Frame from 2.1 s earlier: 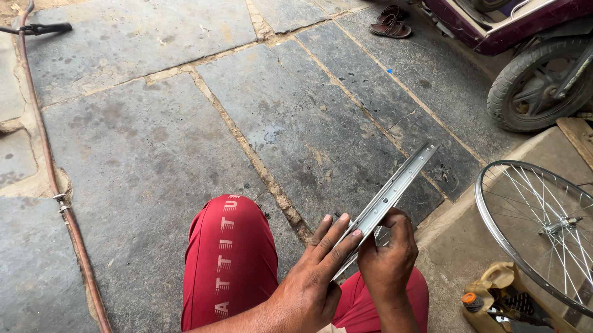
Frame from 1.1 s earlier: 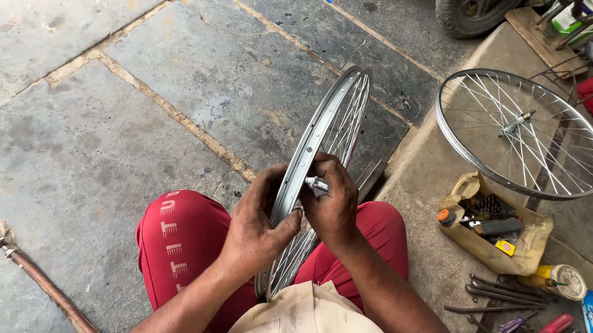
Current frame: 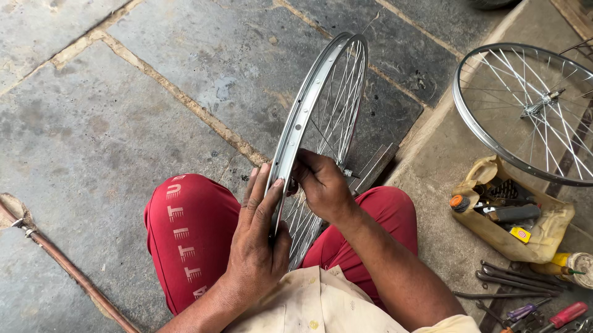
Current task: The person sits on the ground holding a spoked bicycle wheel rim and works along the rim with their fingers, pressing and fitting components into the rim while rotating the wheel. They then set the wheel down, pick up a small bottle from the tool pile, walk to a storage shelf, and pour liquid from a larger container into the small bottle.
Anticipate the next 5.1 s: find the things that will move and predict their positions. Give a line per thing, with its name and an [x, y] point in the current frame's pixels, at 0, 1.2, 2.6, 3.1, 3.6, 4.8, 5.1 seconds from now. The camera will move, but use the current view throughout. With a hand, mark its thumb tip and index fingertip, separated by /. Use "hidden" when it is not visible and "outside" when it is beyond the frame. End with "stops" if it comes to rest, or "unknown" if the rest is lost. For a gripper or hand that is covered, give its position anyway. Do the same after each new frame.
spoked bicycle wheel: [320, 148] [323, 148] [321, 138] [322, 141] [320, 136] [322, 145] [316, 150]
left hand: [275, 225]/[277, 181] [288, 196]/[291, 142] [281, 206]/[284, 150] [279, 225]/[290, 172] [290, 202]/[296, 137] [283, 205]/[287, 139] [280, 215]/[281, 159]
right hand: [290, 166]/[280, 164] [314, 128]/[320, 123] [290, 156]/[303, 150] [306, 170]/[303, 160] [309, 146]/[317, 149] [298, 144]/[310, 142] [302, 153]/[305, 143]

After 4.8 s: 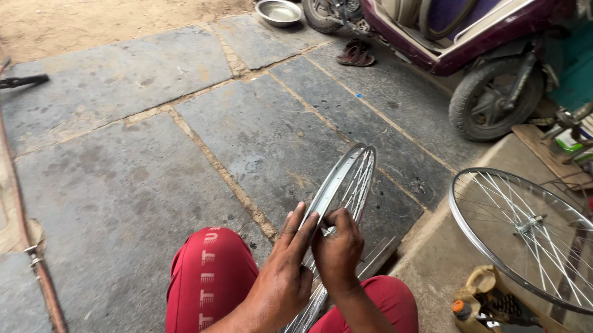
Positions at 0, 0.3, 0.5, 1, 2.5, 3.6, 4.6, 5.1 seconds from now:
left hand: [297, 271]/[313, 212] [290, 282]/[301, 228] [290, 295]/[306, 240] [295, 269]/[313, 214] [287, 268]/[306, 212] [303, 266]/[316, 210] [297, 270]/[311, 211] [292, 273]/[311, 215]
right hand: [316, 219]/[327, 219] [319, 227]/[323, 218] [330, 218]/[335, 213] [320, 223]/[314, 213] [303, 224]/[314, 223] [319, 222]/[330, 223] [322, 229]/[324, 221] [319, 234]/[308, 221]

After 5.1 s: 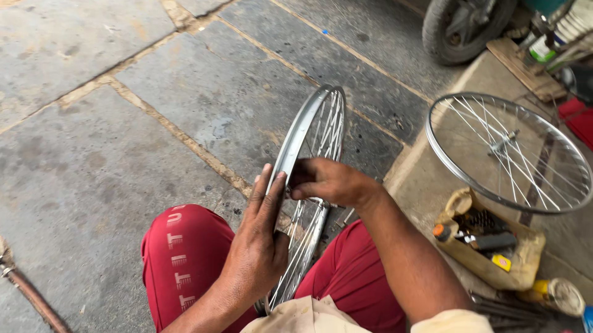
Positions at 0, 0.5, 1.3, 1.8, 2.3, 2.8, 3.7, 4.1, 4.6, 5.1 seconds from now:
spoked bicycle wheel: [308, 185] [304, 181] [313, 183] [315, 184] [315, 179] [314, 168] [310, 174] [317, 174] [309, 171] [315, 159]
left hand: [271, 237]/[280, 176] [252, 233]/[249, 180] [263, 226]/[272, 170] [274, 236]/[281, 173] [278, 258]/[284, 201] [289, 227]/[292, 166] [278, 230]/[279, 171] [280, 248]/[289, 194] [286, 230]/[289, 166] [288, 228]/[292, 168]
right hand: [295, 192]/[281, 181] [266, 191]/[277, 179] [274, 193]/[280, 172] [288, 188]/[298, 181] [298, 197]/[289, 190] [303, 170]/[315, 165] [288, 185]/[298, 180] [299, 197]/[294, 192] [301, 188]/[294, 174] [296, 186]/[304, 178]

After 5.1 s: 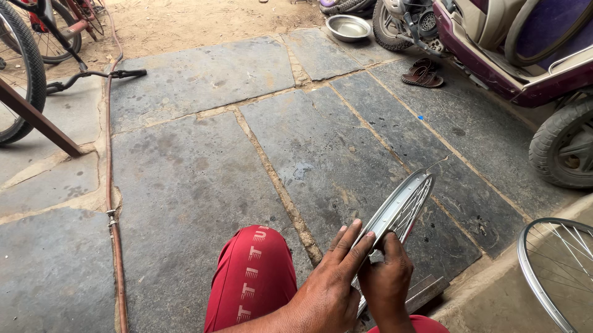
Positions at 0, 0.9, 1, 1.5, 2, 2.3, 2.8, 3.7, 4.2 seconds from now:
spoked bicycle wheel: [391, 231] [390, 226] [392, 228] [395, 228] [391, 241] [393, 243] [385, 244] [379, 254] [383, 250]
left hand: [346, 287]/[370, 231] [352, 285]/[372, 232] [352, 288]/[372, 234] [351, 290]/[371, 236] [334, 305]/[359, 261] [334, 310]/[362, 259] [343, 289]/[366, 233] [327, 296]/[360, 242] [324, 280]/[348, 232]
right hand: [360, 249]/[370, 244] [374, 250]/[379, 239] [378, 249]/[378, 239] [369, 243]/[381, 239] [387, 247]/[394, 242] [371, 266]/[365, 256] [366, 244]/[379, 243] [360, 252]/[363, 234] [348, 244]/[365, 241]

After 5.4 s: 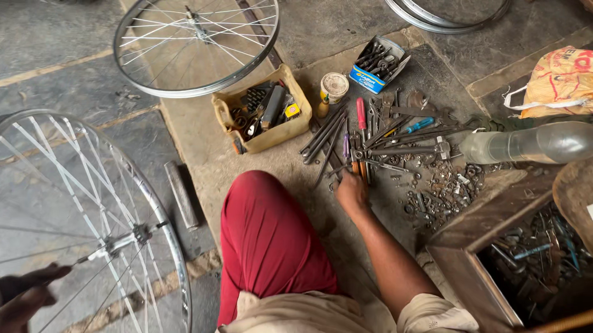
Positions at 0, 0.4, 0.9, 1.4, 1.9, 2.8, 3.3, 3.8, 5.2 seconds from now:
spoked bicycle wheel: [97, 240] [76, 214] outside [219, 10] [218, 50] [235, 60] stops
small oil bottle with green nozzle: [322, 108] [322, 108] [322, 108] [322, 108] [322, 108] [318, 113] [149, 206] [148, 202] [186, 201]
yellow tub with white lid: [334, 88] [334, 88] [334, 88] [334, 88] [334, 88] [334, 88] [334, 88] [334, 88] [358, 244]
bunch of metal tire levers: [324, 136] [324, 136] [324, 136] [324, 136] [324, 136] [324, 136] [324, 136] [341, 133] [338, 144]
left hand: [85, 272]/[75, 259] [106, 167]/[91, 163] [148, 13]/[135, 7] [224, 22]/[218, 16] [237, 85]/[230, 77] [321, 118]/[315, 106] [154, 199]/[150, 195] [147, 197]/[146, 190] [191, 219]/[188, 214]
right hand: [333, 178]/[339, 170] [318, 194]/[321, 178] [316, 217]/[320, 195] [316, 219]/[319, 197] [315, 218]/[317, 200] [317, 222]/[319, 202] [333, 168]/[330, 157] [322, 177]/[323, 168] [342, 257]/[365, 236]

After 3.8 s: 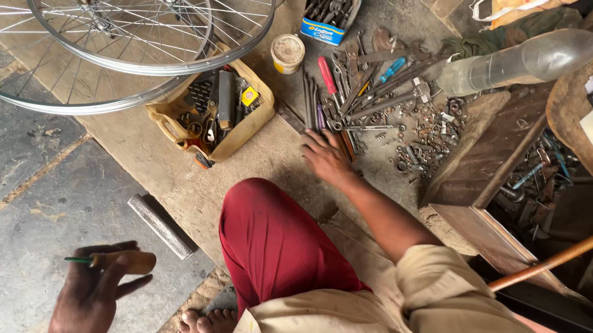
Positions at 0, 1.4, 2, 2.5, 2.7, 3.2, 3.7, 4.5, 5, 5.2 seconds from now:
small oil bottle with green nozzle: [125, 263] [169, 240] [131, 242] [187, 302] [196, 298] [172, 195] [227, 151] [274, 169] [275, 174] [275, 174]
yellow tub with white lid: [287, 54] [359, 215] [359, 218] [358, 202] [332, 192] [229, 192] [278, 146] [312, 159] [312, 165] [312, 164]
blue cardboard box of tools: [330, 19] [330, 19] [330, 19] [330, 19] [330, 19] [330, 19] [330, 19] [329, 26] [329, 31] [329, 32]
bunch of metal tire levers: [311, 105] [311, 117] stops
left hand: [121, 260]/[117, 250] [183, 258]/[177, 252] [159, 239]/[148, 227] [208, 301]/[201, 297] [220, 307]/[220, 283] [214, 203]/[207, 202] [280, 146]/[233, 156] [319, 164]/[261, 163] [319, 169]/[259, 170] [318, 166]/[260, 173]
right hand: [305, 158]/[302, 148] [347, 231]/[365, 205] [344, 225]/[369, 205] [340, 207]/[362, 185] [316, 207]/[339, 181] [307, 89]/[329, 67] [335, 28]/[331, 41] [329, 41]/[331, 47] [323, 40]/[320, 46] [317, 43]/[312, 50]

